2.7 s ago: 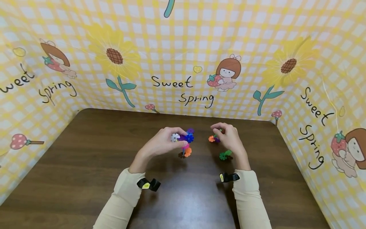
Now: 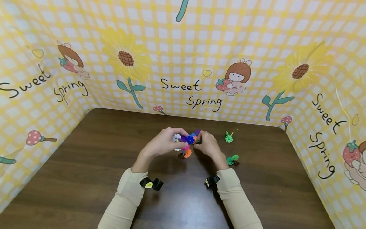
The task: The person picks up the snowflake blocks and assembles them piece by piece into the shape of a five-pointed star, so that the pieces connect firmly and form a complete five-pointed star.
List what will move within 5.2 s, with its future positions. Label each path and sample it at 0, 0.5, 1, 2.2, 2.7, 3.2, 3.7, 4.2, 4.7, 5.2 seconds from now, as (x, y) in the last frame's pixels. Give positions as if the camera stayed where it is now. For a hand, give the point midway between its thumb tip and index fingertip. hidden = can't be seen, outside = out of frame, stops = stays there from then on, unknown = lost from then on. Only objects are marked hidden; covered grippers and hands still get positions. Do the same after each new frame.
multicolored snowflake block assembly: (186, 143) (187, 143) (188, 143) (189, 143) (189, 144) (182, 153) (177, 150) (176, 149) stops
orange, purple and green snowflake block cluster: (196, 138) (198, 139) (201, 135) (205, 135) (203, 134) (190, 135) (184, 132) (181, 130) stops
white snowflake block: hidden hidden hidden hidden hidden hidden hidden hidden (187, 154) (193, 147)
left hand: (183, 141) (183, 141) (184, 142) (185, 140) (187, 142) (185, 144) (180, 140) (176, 139) (177, 137) (177, 135)
right hand: (190, 143) (189, 139) (195, 132) (200, 135) (198, 134) (186, 133) (177, 143) (176, 151) (180, 153) (186, 145)

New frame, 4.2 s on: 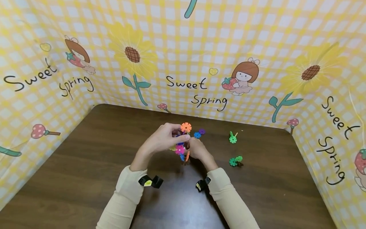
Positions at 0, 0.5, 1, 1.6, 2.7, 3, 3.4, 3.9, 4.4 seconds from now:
multicolored snowflake block assembly: (180, 148) (182, 147) (182, 145) (185, 143) (192, 142) (191, 141) (190, 142) (191, 147) (189, 149)
white snowflake block: hidden (190, 153) (197, 146) (196, 137) (199, 135) (198, 133) (198, 133) (196, 136) (195, 140)
left hand: (180, 138) (181, 136) (182, 134) (183, 131) (187, 130) (186, 129) (186, 129) (188, 136) (185, 139)
right hand: (180, 150) (184, 152) (190, 144) (192, 139) (194, 135) (193, 134) (192, 133) (193, 134) (215, 125)

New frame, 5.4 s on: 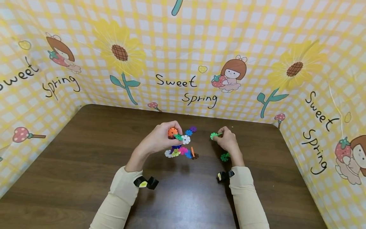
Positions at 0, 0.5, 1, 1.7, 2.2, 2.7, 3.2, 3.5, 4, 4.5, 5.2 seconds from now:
white snowflake block: (186, 139) (185, 139) (185, 140) (184, 136) (184, 134) (186, 134) (187, 134) (186, 136) (176, 141) (174, 145) hidden
light green and yellow snowflake block cluster: (215, 136) (209, 131) (200, 131) (196, 130) (197, 131) (198, 131) (198, 131) (196, 129) (186, 130) (181, 131) (179, 128)
right hand: (209, 135) (198, 131) (189, 130) (193, 129) (192, 132) (194, 133) (194, 132) (192, 130) (183, 126) (182, 129) (185, 133)

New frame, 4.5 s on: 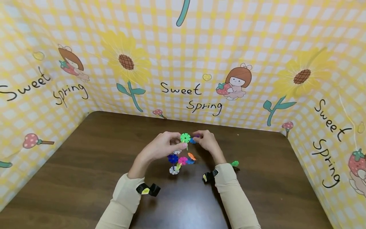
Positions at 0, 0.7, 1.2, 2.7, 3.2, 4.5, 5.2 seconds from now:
multicolored snowflake block assembly: (179, 158) (179, 155) (181, 150) (183, 151) (182, 150) (187, 152) (185, 151)
light green and yellow snowflake block cluster: (185, 138) (182, 136) (179, 134) (180, 134) (179, 134) (181, 138) (178, 136)
right hand: (186, 136) (189, 140) (186, 137) (185, 145) (184, 145) (186, 142) (220, 152)

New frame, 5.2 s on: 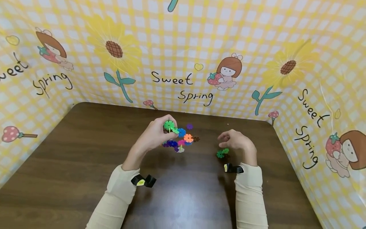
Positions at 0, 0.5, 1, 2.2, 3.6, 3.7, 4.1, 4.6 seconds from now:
multicolored snowflake block assembly: (178, 141) (179, 143) (179, 143) (179, 142) (181, 149) (182, 152) (179, 152) (174, 149)
orange, purple and green snowflake block cluster: hidden hidden hidden (165, 145) (166, 156) (169, 161) (166, 162) (161, 161)
white snowflake block: hidden hidden hidden hidden (173, 147) (173, 151) (168, 152) (163, 149)
light green and yellow snowflake block cluster: (170, 127) (171, 128) (171, 128) (170, 126) (171, 135) hidden hidden hidden
light blue snowflake block: (181, 132) (182, 134) (182, 135) (183, 130) (180, 135) (178, 138) (172, 138) (171, 139)
green and brown snowflake block cluster: (222, 153) (215, 154) (206, 136) (200, 131) (196, 131) (193, 132) (186, 131) (177, 126)
left hand: (171, 131) (172, 133) (172, 133) (174, 131) (179, 134) (181, 137) (178, 139) (171, 135)
right hand: (211, 142) (207, 152) (199, 136) (194, 130) (186, 130) (183, 132) (183, 126) (185, 123)

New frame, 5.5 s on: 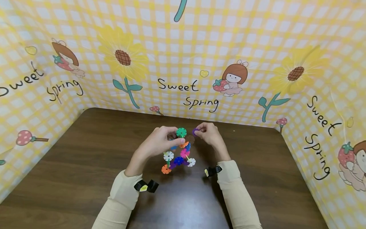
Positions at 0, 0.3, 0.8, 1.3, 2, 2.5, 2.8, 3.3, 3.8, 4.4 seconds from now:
multicolored snowflake block assembly: (180, 156) (180, 157) (184, 158) (184, 158) (186, 157) (189, 158) (189, 156) stops
orange, purple and green snowflake block cluster: (167, 169) (167, 169) (171, 170) (169, 168) (172, 166) (176, 168) (176, 166) (173, 164) (173, 165) (175, 168)
white snowflake block: (169, 156) (169, 157) (173, 157) (172, 155) (175, 154) (178, 155) (178, 154) (174, 154) (173, 154) (172, 157)
light blue snowflake block: (173, 148) (173, 148) (176, 149) (177, 145) (178, 143) (181, 144) (181, 144) (175, 140) stops
purple snowflake block: (196, 132) (194, 130) (194, 131) (192, 140) (191, 141) (193, 139) (192, 139) (189, 141) stops
left hand: (175, 141) (175, 141) (180, 141) (179, 135) (180, 133) (183, 133) (181, 133) (179, 139) stops
right hand: (190, 131) (190, 131) (188, 133) (186, 143) (184, 143) (185, 141) (190, 138) (190, 140) (193, 139) (195, 137)

